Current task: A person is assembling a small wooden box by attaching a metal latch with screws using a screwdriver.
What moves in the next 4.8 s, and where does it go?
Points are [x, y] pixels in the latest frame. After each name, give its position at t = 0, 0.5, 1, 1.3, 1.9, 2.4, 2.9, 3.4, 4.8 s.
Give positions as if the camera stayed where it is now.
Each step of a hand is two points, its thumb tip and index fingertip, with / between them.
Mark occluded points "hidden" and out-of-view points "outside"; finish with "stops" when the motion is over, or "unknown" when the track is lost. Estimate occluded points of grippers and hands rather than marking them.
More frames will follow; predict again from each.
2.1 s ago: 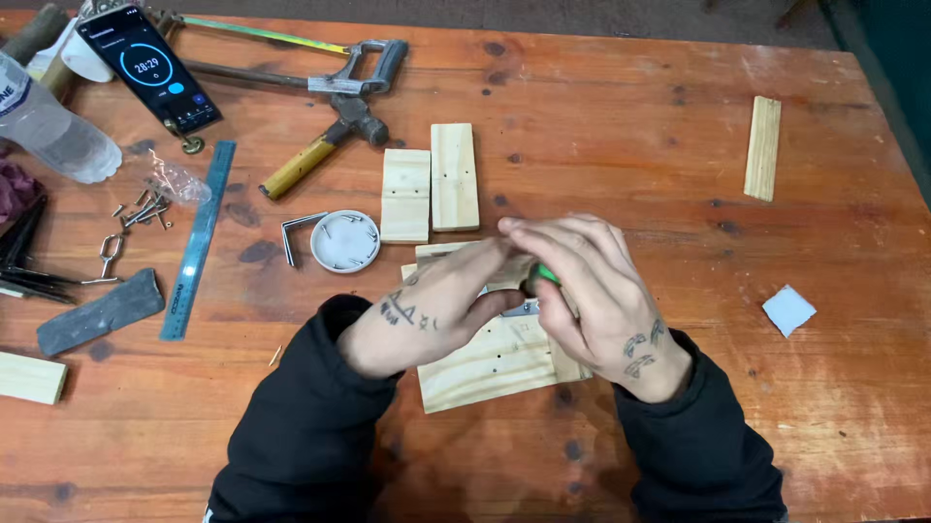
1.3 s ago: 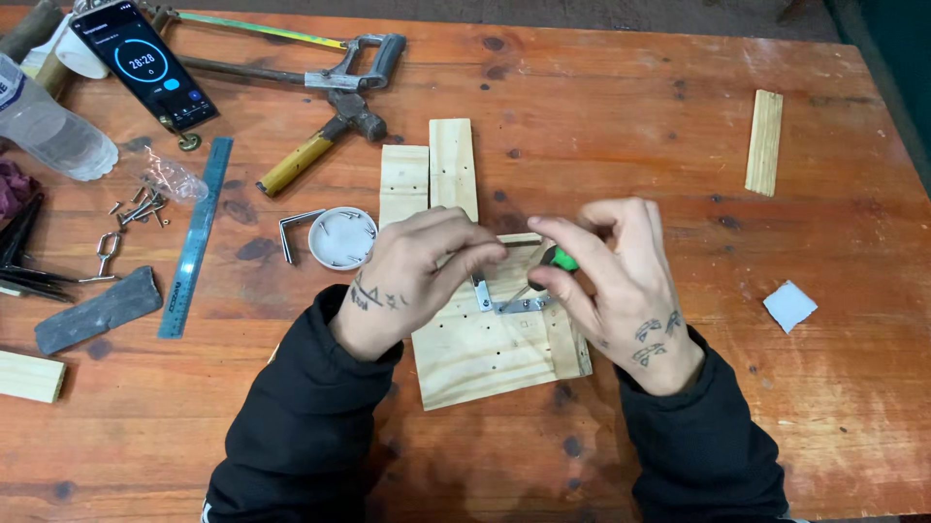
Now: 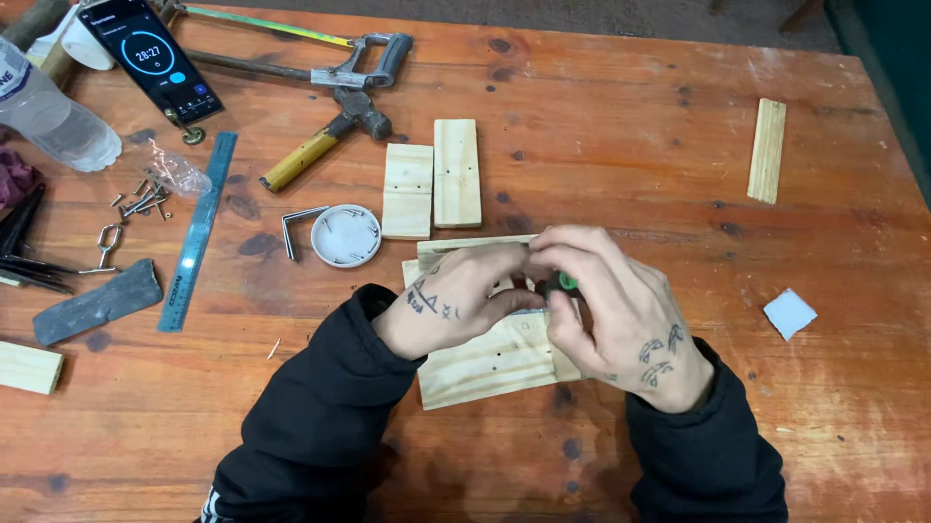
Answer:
green and black screwdriver: [560, 283] [554, 276] [556, 290] [544, 290] [551, 287] [554, 293] [547, 288] [550, 280] [587, 275]
left hand: [537, 296]/[542, 274] [535, 299]/[523, 279] [534, 304]/[524, 271] [526, 306]/[509, 279] [529, 301]/[522, 274] [520, 316]/[511, 283] [497, 307]/[492, 310] [509, 305]/[500, 304] [508, 307]/[502, 300]
right hand: [555, 288]/[542, 251] [522, 291]/[526, 255] [531, 294]/[532, 263] [509, 302]/[527, 265] [530, 293]/[529, 253] [534, 288]/[539, 269] [557, 295]/[546, 264] [544, 292]/[540, 264] [565, 276]/[584, 232]

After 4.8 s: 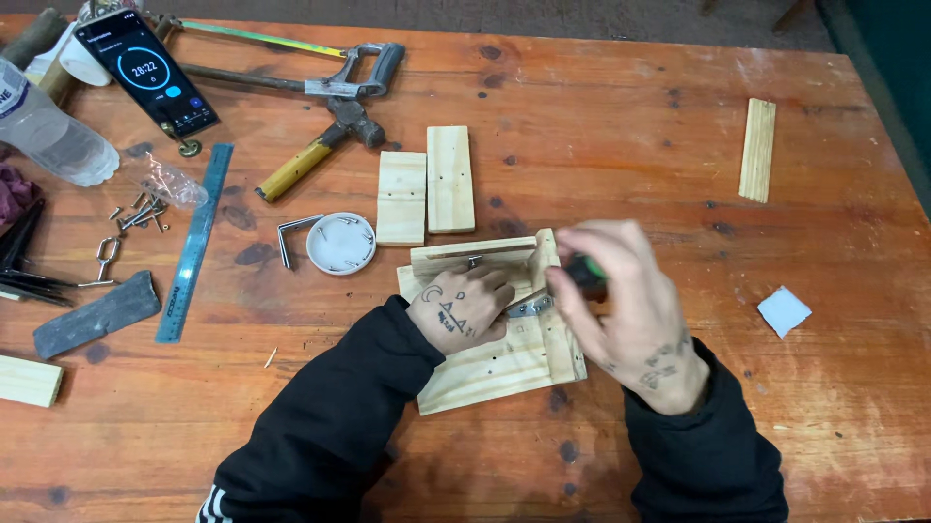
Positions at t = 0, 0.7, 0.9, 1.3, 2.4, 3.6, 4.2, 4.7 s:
green and black screwdriver: [573, 276] [635, 284] [638, 284] [572, 304] [571, 297] [569, 296] [568, 293] [771, 293]
left hand: [502, 310]/[496, 303] [335, 238]/[338, 224] [433, 281]/[441, 272] [505, 302]/[517, 305] [526, 305]/[519, 303] [533, 292]/[507, 293] [339, 227]/[343, 211] [499, 336]/[493, 309]
right hand: [552, 277]/[568, 233] [637, 267]/[674, 237] [636, 271]/[672, 239] [565, 324]/[571, 291] [559, 309]/[558, 276] [558, 308]/[557, 277] [558, 303]/[549, 258] [712, 273]/[722, 256]

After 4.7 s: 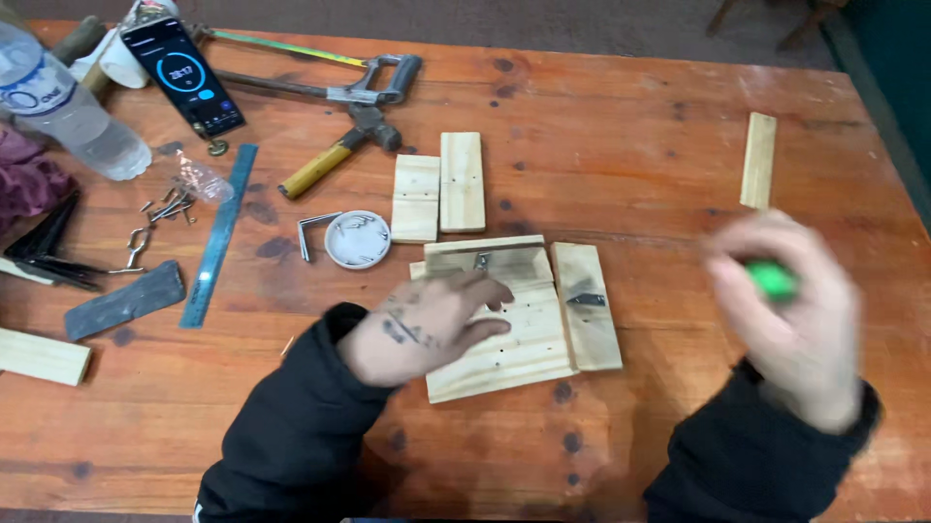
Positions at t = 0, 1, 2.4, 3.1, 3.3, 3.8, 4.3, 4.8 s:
green and black screwdriver: [765, 282] [610, 264] [654, 304] [571, 294] [578, 291] [558, 286] [551, 274] [551, 275]
small wooden panel with metal bracket: [586, 305] [594, 314] [539, 330] [535, 330] stops
left hand: [507, 327]/[503, 301] [560, 297]/[564, 284] [504, 340]/[504, 333] [512, 368]/[517, 333] [512, 366]/[515, 332] [515, 383]/[514, 337] stops
right hand: [710, 264]/[720, 248] [582, 275]/[586, 242] [637, 293]/[641, 274] [535, 315]/[576, 271] [547, 310]/[587, 269] [546, 276]/[556, 256] [526, 288]/[527, 257] [520, 285]/[552, 220]

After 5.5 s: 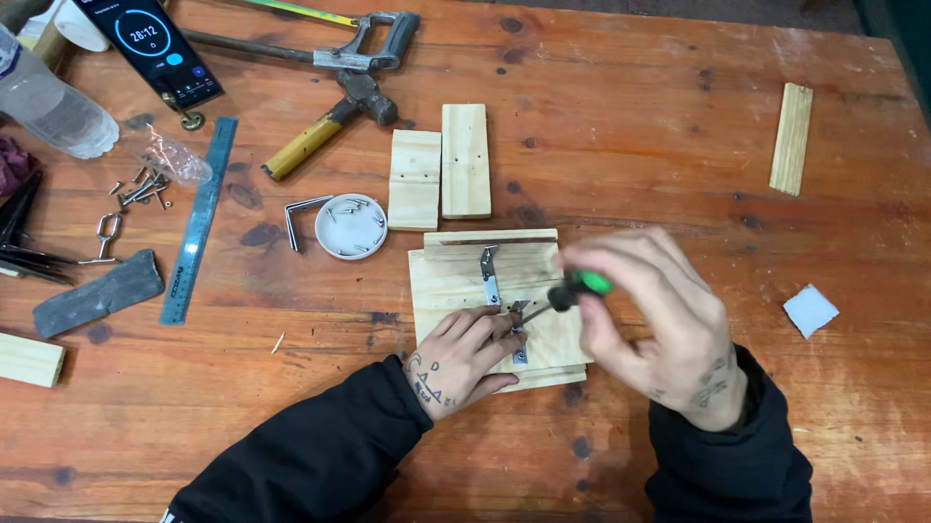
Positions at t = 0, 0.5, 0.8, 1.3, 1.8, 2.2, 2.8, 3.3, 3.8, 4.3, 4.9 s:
right hand: [575, 287]/[575, 246] [562, 290]/[559, 244] [561, 272]/[575, 224] [551, 312]/[559, 268] [550, 303]/[566, 254] [531, 307]/[557, 249] [552, 299]/[566, 247] [546, 316]/[551, 255] [553, 308]/[562, 251] [542, 307]/[558, 254] [553, 311]/[554, 271]

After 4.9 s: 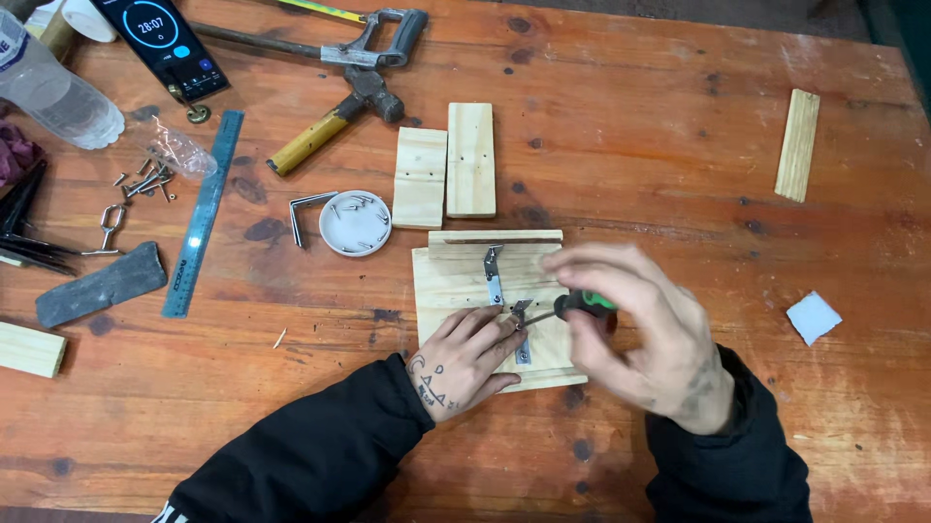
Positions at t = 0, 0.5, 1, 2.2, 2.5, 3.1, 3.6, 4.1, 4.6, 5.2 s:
green and black screwdriver: [569, 307] [565, 302] [563, 301] [572, 295] [571, 304] [599, 301] [708, 291] [705, 292] [636, 325] [588, 320]
small wooden panel with metal bracket: [540, 341] [540, 343] [540, 341] [540, 341] [540, 341] [541, 340] [518, 340] [518, 340] [542, 336] [542, 337]
left hand: [520, 379]/[526, 332] [522, 378]/[528, 329] [523, 377]/[528, 328] [522, 377]/[528, 332] [521, 378]/[529, 333] [521, 375]/[531, 330] [451, 315]/[473, 296] [349, 219]/[356, 213] [514, 372]/[526, 356] [512, 377]/[522, 351]
right hand: [561, 312]/[563, 272] [539, 318]/[567, 257] [564, 313]/[568, 256] [574, 307]/[580, 246] [570, 305]/[584, 266] [617, 303]/[635, 263] [744, 289]/[801, 254] [731, 283]/[798, 246] [634, 339]/[674, 262] [574, 337]/[592, 270]

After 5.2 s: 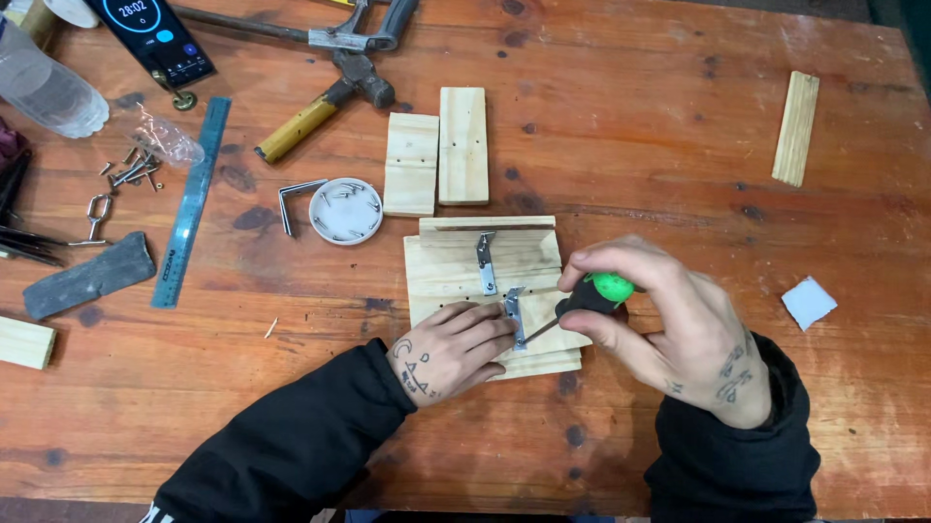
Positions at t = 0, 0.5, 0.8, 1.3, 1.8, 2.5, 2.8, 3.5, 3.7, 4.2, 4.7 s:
green and black screwdriver: [579, 305] [577, 317] [563, 353] [571, 320] [566, 320] [556, 343] [559, 350] [549, 332] [565, 337] [564, 344] [566, 353]
small wooden panel with metal bracket: [535, 324] [536, 324] [518, 330] [534, 327] [533, 326] [518, 332] [517, 336] [532, 342] stops
left hand: [506, 365]/[517, 338] [504, 366]/[520, 336] [502, 367]/[520, 333] [505, 367]/[521, 336] [505, 369]/[522, 336] [505, 368]/[519, 329] [506, 374]/[520, 327] [583, 345]/[570, 285] [572, 354]/[580, 308] [583, 350]/[571, 321] [578, 353]/[561, 323]
right hand: [565, 323]/[582, 254] [568, 324]/[561, 283] [551, 346]/[534, 317] [558, 313]/[553, 273] [551, 311]/[534, 254] [560, 369]/[540, 316] [564, 375]/[543, 329] [574, 343]/[542, 309] [585, 346]/[547, 310] [565, 352]/[549, 324] [548, 358]/[537, 330]

